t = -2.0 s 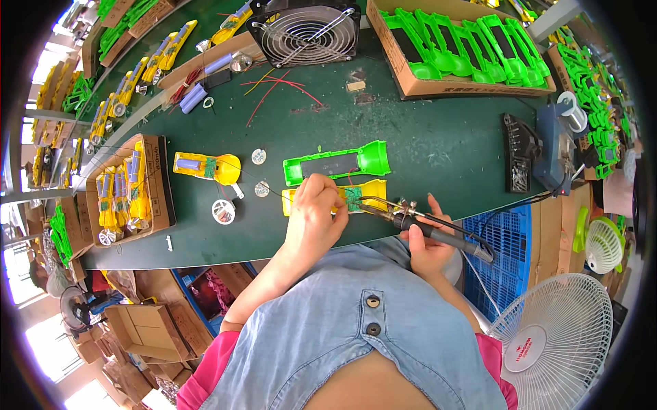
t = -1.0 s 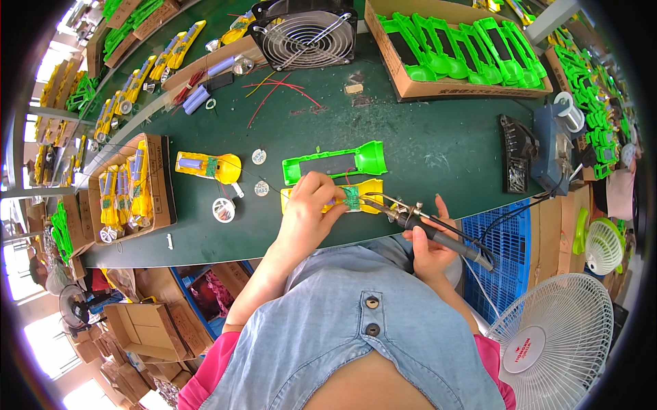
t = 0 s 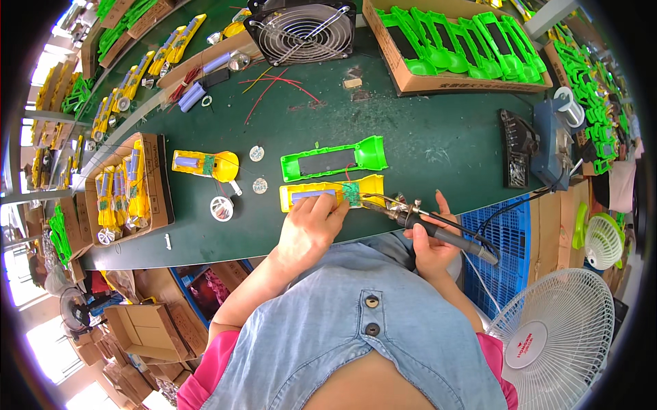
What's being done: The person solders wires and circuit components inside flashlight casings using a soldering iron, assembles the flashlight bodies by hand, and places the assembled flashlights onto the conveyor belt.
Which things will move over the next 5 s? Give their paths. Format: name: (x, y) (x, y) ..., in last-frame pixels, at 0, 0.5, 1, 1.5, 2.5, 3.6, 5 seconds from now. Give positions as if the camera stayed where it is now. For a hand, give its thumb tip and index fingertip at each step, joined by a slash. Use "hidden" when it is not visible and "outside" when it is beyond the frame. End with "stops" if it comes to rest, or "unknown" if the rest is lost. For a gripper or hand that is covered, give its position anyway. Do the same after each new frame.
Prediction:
soldering iron: (431, 229) (427, 227) (440, 214) (479, 187) (543, 111) hidden (393, 192)
green flashlight casing half: (333, 161) (333, 161) (333, 161) (332, 161) outside outside outside
yellow flashlight body with battery and circuit board: (334, 195) (334, 194) (333, 194) (334, 195) outside outside outside
yellow flashlight body with battery and circuit board: hidden hidden hidden outside outside (328, 193) (321, 217)
green flashlight casing half: hidden hidden hidden hidden hidden (518, 42) (350, 182)
green flashlight casing half: hidden hidden hidden hidden hidden (510, 45) (378, 129)
left hand: (335, 218)/(348, 203) (333, 218)/(347, 203) (337, 218)/(347, 202) (285, 182)/(288, 163) outside (322, 210)/(359, 190) (305, 191)/(305, 184)
right hand: (416, 226)/(426, 213) (410, 225)/(420, 213) (432, 214)/(441, 201) (472, 189)/(485, 176) (541, 112)/(546, 106) (523, 65)/(534, 52) (395, 206)/(390, 189)

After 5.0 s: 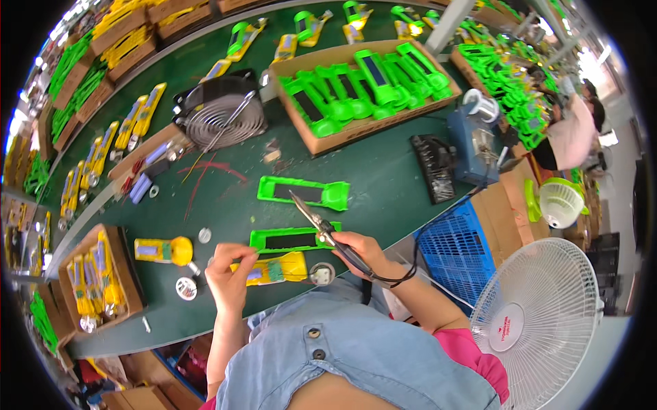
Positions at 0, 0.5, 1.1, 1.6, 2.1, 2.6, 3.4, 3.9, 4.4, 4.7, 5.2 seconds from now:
soldering iron: (335, 239) (359, 241) (337, 238) (353, 242) (360, 251) (353, 244) (334, 242) (368, 230) (360, 231) (361, 237) (322, 257)
green flashlight casing half: (295, 239) (290, 249) (288, 250) (288, 247) (293, 257) (288, 245) (276, 244) stops
left hand: (256, 255)/(254, 250) (260, 246)/(261, 246) (264, 249)/(266, 249) (262, 249)/(262, 248) (270, 253)/(269, 250) (261, 241)/(263, 240) (290, 258)/(293, 252) (286, 250)/(288, 249) stops
right hand: (339, 251)/(331, 237) (345, 245)/(347, 235) (326, 241)/(327, 233) (341, 244)/(342, 233) (347, 262)/(347, 240) (339, 253)/(340, 230) (327, 257)/(322, 231) (353, 239)/(354, 229) (343, 241)/(342, 229) (342, 247)/(343, 233) (311, 285)/(311, 247)

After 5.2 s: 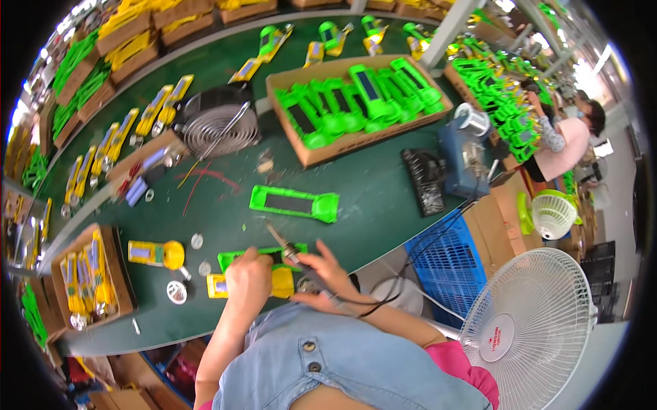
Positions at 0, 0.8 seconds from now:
soldering iron: (308, 271) (314, 256)
yellow flashlight body with battery and circuit board: (251, 285) (262, 270)
right hand: (297, 297)/(297, 260) (303, 277)/(296, 238)

